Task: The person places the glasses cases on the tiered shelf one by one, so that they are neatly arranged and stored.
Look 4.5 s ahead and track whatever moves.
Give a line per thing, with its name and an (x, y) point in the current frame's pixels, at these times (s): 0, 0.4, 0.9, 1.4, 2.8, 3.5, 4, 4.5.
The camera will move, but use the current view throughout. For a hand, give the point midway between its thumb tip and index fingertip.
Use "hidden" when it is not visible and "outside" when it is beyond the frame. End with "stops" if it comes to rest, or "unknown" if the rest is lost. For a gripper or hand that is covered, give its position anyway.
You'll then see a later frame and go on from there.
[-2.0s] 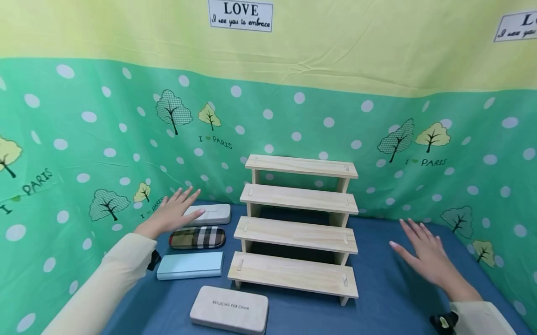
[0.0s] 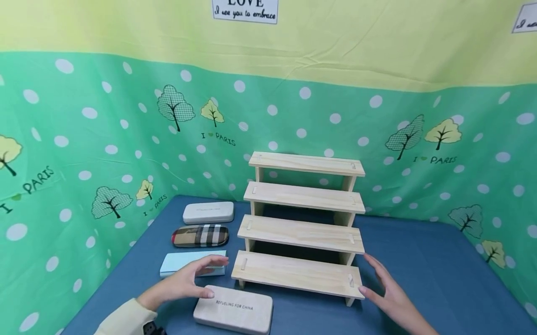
large grey glasses case with lettering: (233, 309) (233, 309) (234, 309) (235, 309) (236, 300) (262, 237) (282, 194) (298, 159)
left hand: (217, 276) (221, 288) (218, 300) (215, 305) (216, 291) (241, 228) (262, 187) (277, 156)
right hand: (358, 269) (354, 269) (349, 272) stops

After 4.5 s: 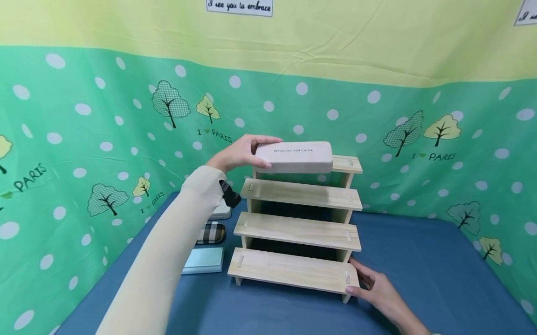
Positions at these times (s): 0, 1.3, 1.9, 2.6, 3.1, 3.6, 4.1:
left hand: (273, 153) (289, 147) (281, 140) (236, 208) (197, 234) (176, 244) (171, 250)

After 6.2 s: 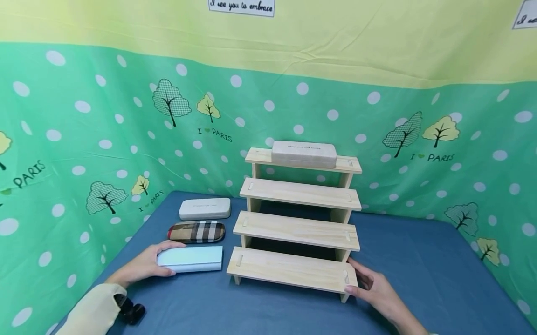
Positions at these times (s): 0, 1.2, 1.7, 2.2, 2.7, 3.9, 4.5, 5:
light blue glasses case: (190, 259) (188, 225) (220, 211) (257, 193) (288, 188) (302, 190) stops
left hand: (175, 260) (171, 225) (205, 209) (242, 192) (273, 185) (288, 187) (282, 185) (259, 188)

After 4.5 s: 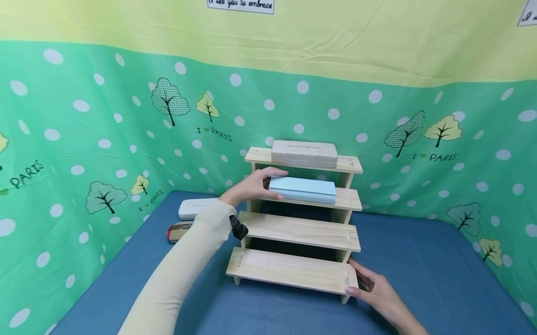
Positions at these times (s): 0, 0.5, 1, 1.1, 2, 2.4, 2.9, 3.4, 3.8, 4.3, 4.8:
plaid glasses case: (178, 233) (178, 233) (178, 233) (178, 233) (178, 233) (197, 232) (196, 231) (197, 231) (194, 229) (190, 214) (200, 211)
left hand: (282, 185) (259, 188) (212, 189) (203, 192) (177, 215) (182, 225) (183, 231) (184, 231) (179, 226) (176, 211) (185, 209)

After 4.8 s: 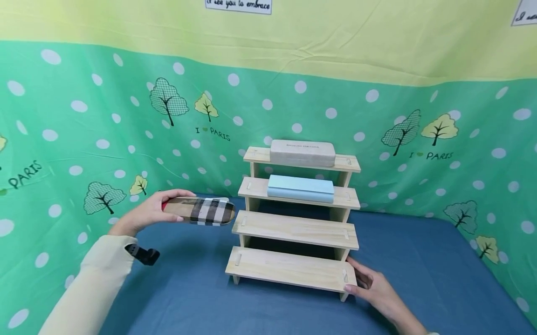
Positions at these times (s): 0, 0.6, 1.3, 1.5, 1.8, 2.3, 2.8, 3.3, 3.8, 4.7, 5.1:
plaid glasses case: (199, 210) (250, 226) (297, 229) (300, 226) (299, 222) stops
left hand: (184, 208) (236, 222) (284, 225) (287, 223) (287, 220) (285, 220) (283, 219) (266, 217) (235, 208) (196, 199) (190, 200)

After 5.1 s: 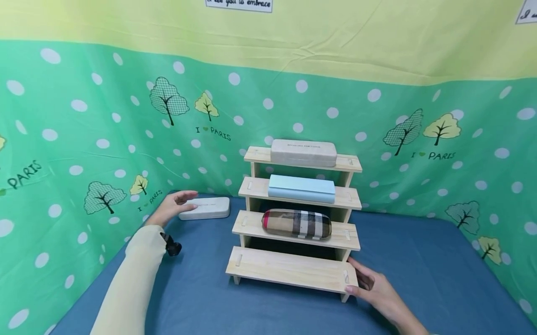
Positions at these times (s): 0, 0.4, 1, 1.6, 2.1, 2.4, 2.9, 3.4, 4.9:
white glasses case: (205, 207) (206, 206) (209, 205) (210, 204) (208, 211) (205, 212) (199, 208) (203, 209) (281, 253)
left hand: (191, 200) (189, 201) (192, 204) (191, 208) (189, 213) (186, 214) (179, 209) (181, 210) (259, 254)

